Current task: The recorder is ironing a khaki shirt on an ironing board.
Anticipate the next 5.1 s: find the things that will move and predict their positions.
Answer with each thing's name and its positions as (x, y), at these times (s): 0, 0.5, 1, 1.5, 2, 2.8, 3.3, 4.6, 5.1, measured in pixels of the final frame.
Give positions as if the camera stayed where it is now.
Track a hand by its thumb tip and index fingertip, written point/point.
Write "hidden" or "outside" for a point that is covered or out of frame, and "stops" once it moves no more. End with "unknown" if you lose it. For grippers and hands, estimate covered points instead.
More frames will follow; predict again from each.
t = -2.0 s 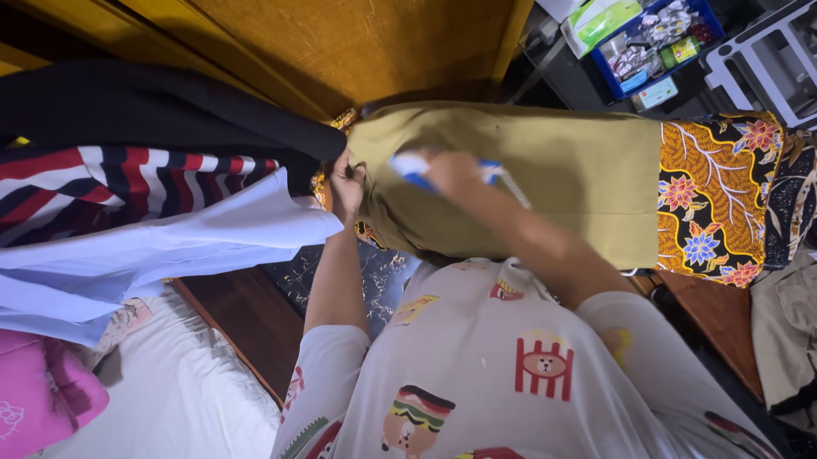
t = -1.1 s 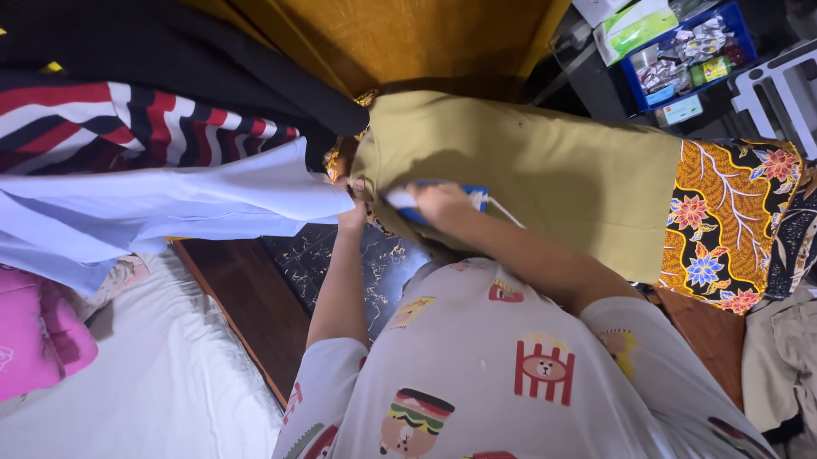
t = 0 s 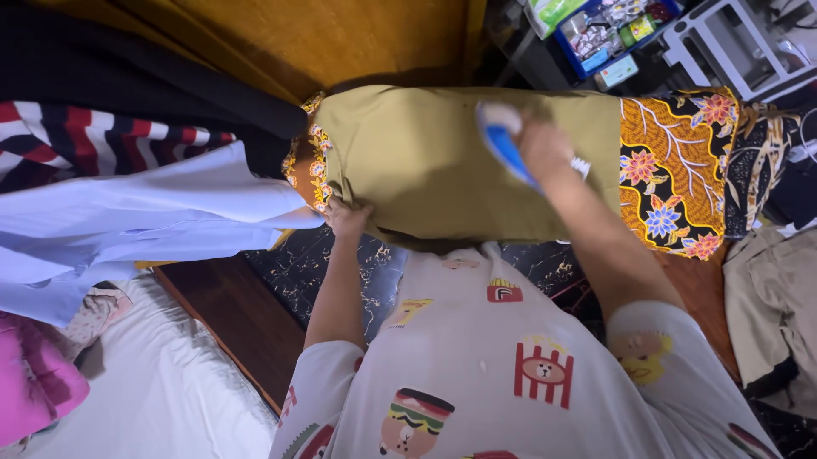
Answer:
blue and white iron: (513, 144) (497, 207) (597, 190) (535, 207) (595, 125) (499, 221) (524, 213) (637, 160) (674, 160)
left hand: (371, 209)/(334, 197) (366, 209)/(332, 197) (360, 205)/(349, 202) (349, 206)/(345, 199) (351, 211)/(344, 202) (350, 209)/(345, 199) (349, 206)/(345, 198) (352, 208)/(347, 203) (363, 208)/(362, 202)
right hand: (513, 131)/(527, 123) (485, 212)/(491, 197) (597, 182)/(622, 176) (529, 208)/(545, 195) (596, 109)/(621, 103) (490, 234)/(492, 218) (519, 218)/(537, 205) (638, 147)/(672, 145) (632, 172)/(650, 160)

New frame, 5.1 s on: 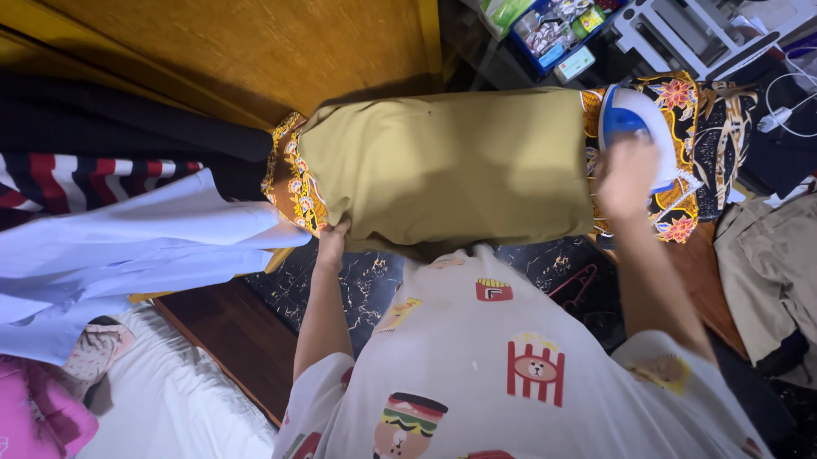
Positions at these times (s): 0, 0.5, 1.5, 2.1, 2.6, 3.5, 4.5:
khaki shirt: (447, 171) (442, 172) (441, 162) (432, 163) (441, 160) (451, 168) (442, 171)
left hand: (347, 222)/(346, 217) (315, 187)/(317, 180) (395, 232)/(387, 220) (356, 217)/(322, 208) (298, 163)/(309, 145) (327, 215)/(313, 214) (389, 197)/(384, 183)
right hand: (600, 155)/(615, 141) (575, 178)/(574, 182) (556, 213)/(569, 206) (522, 247)/(525, 237) (600, 153)/(580, 146) (564, 193)/(562, 192) (559, 212)/(575, 210)

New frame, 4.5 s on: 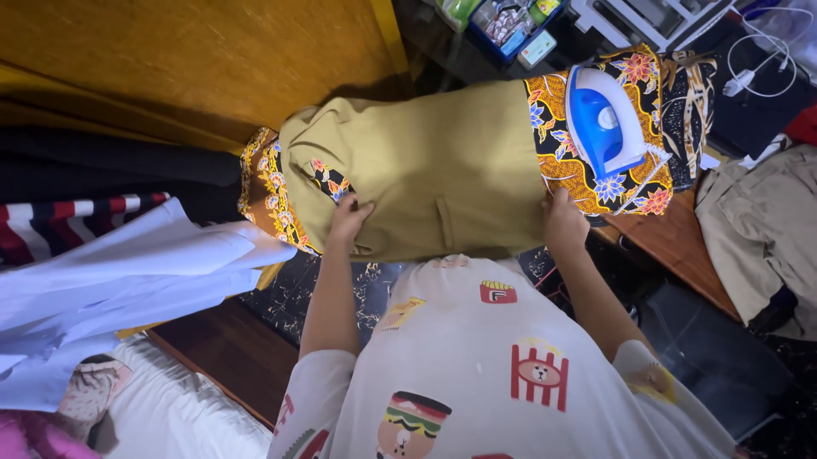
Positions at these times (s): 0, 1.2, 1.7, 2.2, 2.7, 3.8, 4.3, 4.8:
blue and white iron: (604, 121) (582, 130) (476, 186) (359, 182) (433, 160) (393, 153) (499, 148) (483, 182)
khaki shirt: (421, 175) (408, 180) (402, 180) (404, 183) (405, 180) (400, 180) stops
left hand: (372, 206)/(365, 192) (368, 201)/(362, 195) (354, 202)/(348, 183) (350, 220)/(321, 196) (329, 184)/(311, 168) (338, 192)/(326, 191) (346, 198)/(343, 204) (342, 201)/(337, 202)
right hand: (542, 204)/(558, 200) (595, 126)/(611, 108) (494, 188)/(488, 173) (355, 173)/(351, 168) (447, 143)/(445, 140) (397, 139)/(394, 135) (510, 143)/(511, 127) (501, 177)/(497, 173)

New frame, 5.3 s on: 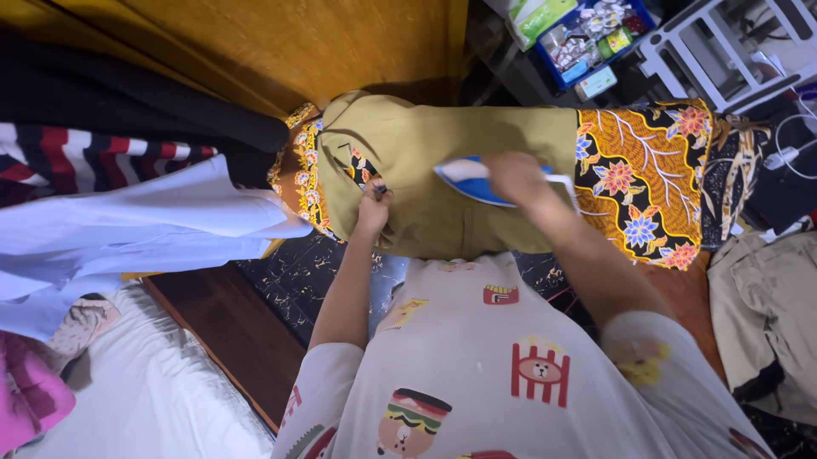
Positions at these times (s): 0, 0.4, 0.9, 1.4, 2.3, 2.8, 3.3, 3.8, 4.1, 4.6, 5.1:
blue and white iron: (488, 180) (423, 168) (579, 141) (543, 222) (552, 224) (627, 180) (684, 179) stops
khaki shirt: (447, 179) (454, 177) (454, 181) (452, 176) (451, 174) (454, 176) (457, 177) (460, 179) (461, 176) (490, 160) (486, 130)
left hand: (390, 190)/(388, 181) (386, 194)/(379, 187) (394, 203)/(399, 171) (393, 200)/(398, 168) (394, 203)/(397, 167) (395, 205)/(397, 169) (358, 210)/(324, 200) (357, 197)/(362, 189) (348, 190)/(356, 181) (380, 106)/(381, 88) (333, 112)/(324, 88)
right hand: (496, 173)/(486, 167) (419, 162)/(416, 157) (594, 127)/(598, 122) (556, 225)/(554, 219) (565, 229)/(564, 221) (649, 171)/(651, 171) (622, 205)/(636, 190) (548, 243)/(565, 237) (511, 263)/(505, 260) (587, 207)/(581, 197) (613, 173)/(619, 153)

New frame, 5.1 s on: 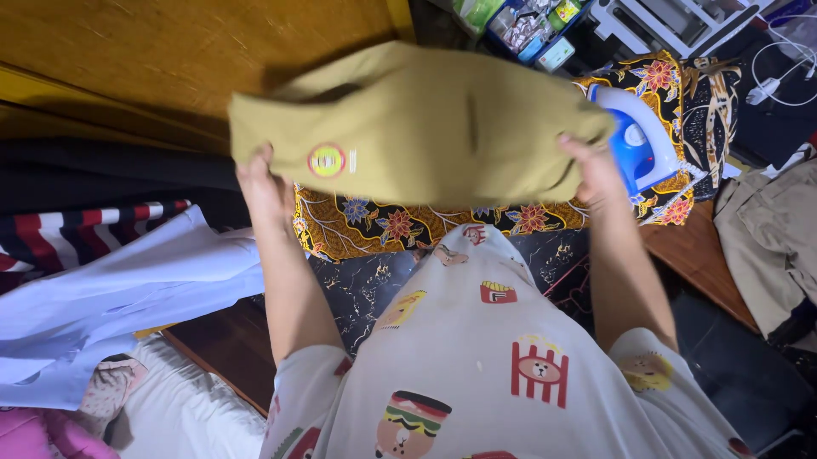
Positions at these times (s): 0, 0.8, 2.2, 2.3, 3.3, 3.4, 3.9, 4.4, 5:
blue and white iron: (634, 138) (634, 138) (634, 138) (634, 138) (468, 201) (448, 206) (364, 227) (459, 223) (448, 180)
khaki shirt: (421, 128) (424, 159) (410, 163) (406, 163) (398, 166) (396, 165) (400, 170) (395, 173) (395, 173)
left hand: (268, 145)/(257, 125) (309, 198)/(307, 192) (392, 227)/(387, 223) (385, 227)/(383, 223) (342, 236)/(327, 233) (342, 237)/(326, 230) (329, 241)/(319, 228) (343, 222)/(338, 207) (382, 206)/(367, 175)
right hand: (561, 139)/(566, 118) (557, 177)/(563, 174) (560, 162)/(568, 138) (588, 132)/(606, 99) (479, 203)/(466, 190) (457, 207)/(449, 197) (346, 234)/(354, 215) (454, 228)/(463, 210) (442, 165)/(455, 155)

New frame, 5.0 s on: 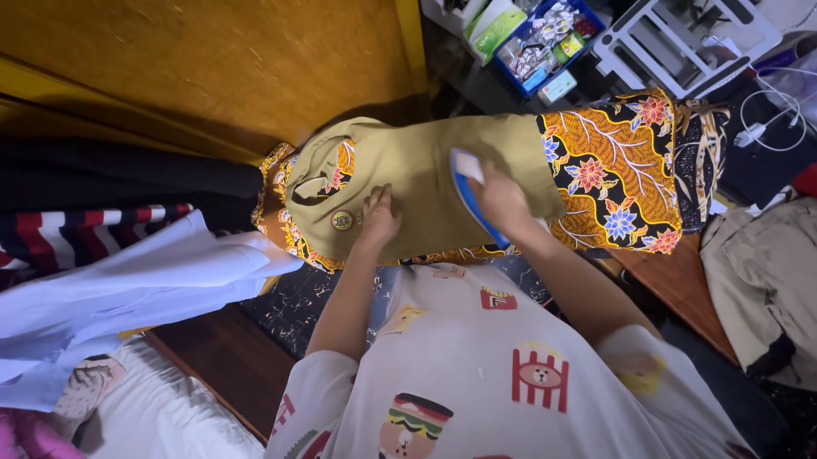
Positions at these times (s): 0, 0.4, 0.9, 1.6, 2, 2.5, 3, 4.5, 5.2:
blue and white iron: (483, 195) (497, 146) (528, 203) (542, 140) (499, 218) (450, 153) (420, 206) (402, 214) (396, 236)
khaki shirt: (424, 187) (424, 187) (424, 187) (424, 187) (424, 187) (424, 187) (431, 180) (445, 178) (445, 177)
left hand: (400, 216)/(387, 184) (404, 225)/(390, 188) (405, 222)/(391, 186) (403, 225)/(389, 186) (401, 228)/(388, 188) (401, 224)/(391, 188) (362, 176)/(353, 161) (311, 196)/(310, 198) (317, 184)/(330, 178)
right hand: (471, 180)/(484, 171) (487, 123)/(504, 116) (518, 190)/(533, 175) (535, 117)/(554, 104) (491, 207)/(501, 191) (436, 130)/(448, 113) (397, 195)/(412, 168) (382, 210)/(386, 186) (378, 238)/(374, 212)

